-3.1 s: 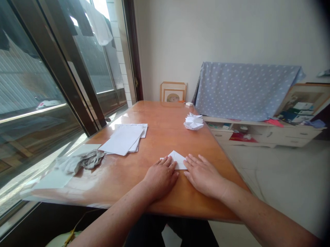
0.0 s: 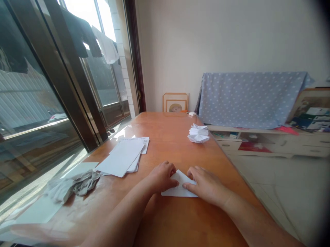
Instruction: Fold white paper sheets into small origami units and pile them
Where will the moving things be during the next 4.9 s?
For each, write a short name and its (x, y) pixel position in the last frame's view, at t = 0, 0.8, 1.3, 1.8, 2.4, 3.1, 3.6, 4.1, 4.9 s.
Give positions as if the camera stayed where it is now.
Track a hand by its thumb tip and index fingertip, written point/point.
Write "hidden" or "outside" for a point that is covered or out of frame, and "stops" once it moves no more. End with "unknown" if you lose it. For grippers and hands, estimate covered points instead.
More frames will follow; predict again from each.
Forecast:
folded white paper: (180, 186) (180, 188) (181, 188) (182, 188) (180, 162) (181, 162) (182, 176) (182, 175) (183, 174)
left hand: (176, 183)/(174, 175) (178, 189)/(181, 174) (177, 191)/(181, 174) (176, 188)/(179, 174) (176, 164)/(169, 163) (173, 165)/(169, 149) (171, 183)/(175, 185) (173, 173)/(173, 176) (174, 182)/(181, 188)
right hand: (186, 184)/(191, 180) (184, 181)/(186, 180) (183, 179)/(184, 175) (184, 169)/(185, 165) (187, 163)/(181, 165) (194, 167)/(191, 168) (195, 186)/(192, 187) (191, 177)/(194, 181) (190, 175)/(194, 179)

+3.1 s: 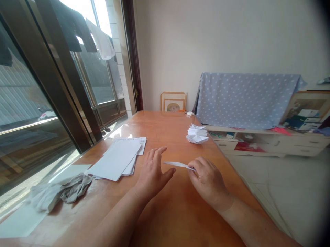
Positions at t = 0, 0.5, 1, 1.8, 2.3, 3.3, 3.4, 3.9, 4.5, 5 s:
folded white paper: (180, 165) (181, 180) (181, 179) (182, 178) (182, 178) (182, 178) (182, 178) (183, 179) (180, 176) (181, 179)
left hand: (171, 168)/(168, 151) (169, 187)/(173, 190) (171, 176)/(171, 179) (173, 186)/(180, 192) (174, 188)/(180, 192) (176, 193)/(182, 193) stops
right hand: (194, 170)/(190, 172) (195, 190)/(192, 191) (190, 180)/(193, 184) (190, 178)/(193, 182) (190, 178)/(193, 181) (190, 178)/(194, 181) (190, 179)/(194, 181) (195, 176)/(194, 178) (178, 200)/(181, 180) (189, 210)/(191, 181)

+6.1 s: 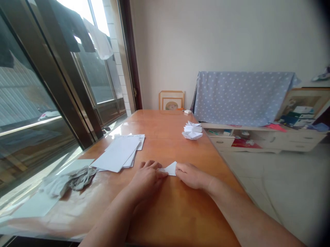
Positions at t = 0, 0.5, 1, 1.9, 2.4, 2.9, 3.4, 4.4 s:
folded white paper: (172, 169) (172, 170) (173, 169) (176, 170) (175, 170) (174, 169) (178, 170) (175, 160)
left hand: (164, 177)/(167, 180) (155, 173)/(159, 175) (161, 177)/(168, 180) (161, 177)/(166, 180) (162, 176)/(167, 179) (156, 168)/(161, 168) (166, 176)/(169, 175) (171, 161)/(172, 170)
right hand: (177, 170)/(179, 176) (178, 171)/(179, 177) (179, 171)/(179, 176) (191, 178)/(197, 176) (183, 170)/(187, 171) (182, 175)/(185, 176) (189, 169)/(187, 169) (179, 157)/(179, 162)

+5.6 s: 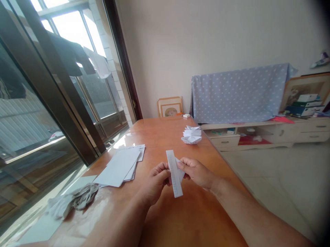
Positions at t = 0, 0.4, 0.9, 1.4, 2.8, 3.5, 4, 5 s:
folded white paper: (176, 173) (173, 166) (169, 169) (172, 166) (173, 173) (175, 171) (175, 175) (178, 188)
left hand: (174, 171)/(174, 173) (170, 171)/(170, 168) (171, 173)/(169, 172) (172, 171)/(170, 164) (169, 174)/(171, 169) (170, 175)/(174, 170) (169, 170)/(174, 169) (170, 173)/(171, 174)
right hand: (179, 163)/(180, 172) (176, 168)/(180, 160) (173, 170)/(178, 161) (177, 170)/(178, 162) (176, 172)/(173, 164) (179, 168)/(178, 162) (178, 169)/(179, 164) (174, 175)/(172, 171)

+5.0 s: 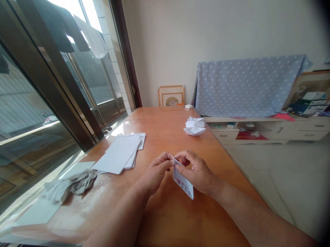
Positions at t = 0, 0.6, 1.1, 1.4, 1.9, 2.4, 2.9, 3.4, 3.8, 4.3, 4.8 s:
folded white paper: (182, 178) (181, 178) (182, 179) (178, 178) (176, 176) (176, 169) (177, 165) (176, 167) (175, 166) (178, 157) (177, 157)
right hand: (178, 165)/(176, 161) (183, 165)/(182, 167) (183, 162)/(182, 163) (182, 164)/(181, 158) (182, 163)/(181, 163) (184, 160)/(183, 162) (185, 162)/(183, 162) (183, 162)/(181, 165) (181, 163)/(180, 166) (181, 165)/(175, 165) (184, 161)/(181, 159)

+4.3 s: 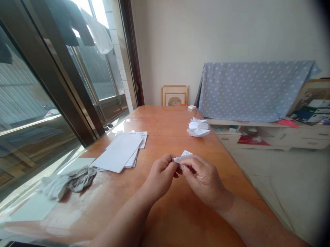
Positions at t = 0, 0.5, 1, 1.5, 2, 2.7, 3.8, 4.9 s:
folded white paper: (183, 158) (182, 159) (181, 151) (181, 163) (180, 158) (185, 174) (185, 170) (180, 162)
left hand: (179, 165)/(181, 167) (178, 159)/(180, 167) (181, 167)/(188, 163) (186, 165)/(186, 163) (175, 163)/(176, 165) (182, 164)/(181, 173) (183, 162)/(181, 169) (180, 159)/(184, 160)
right hand: (186, 167)/(180, 167) (189, 164)/(186, 162) (195, 151)/(194, 145) (187, 161)/(189, 161) (197, 155)/(195, 156) (191, 164)/(190, 168) (186, 163)/(185, 164) (186, 158)/(186, 160)

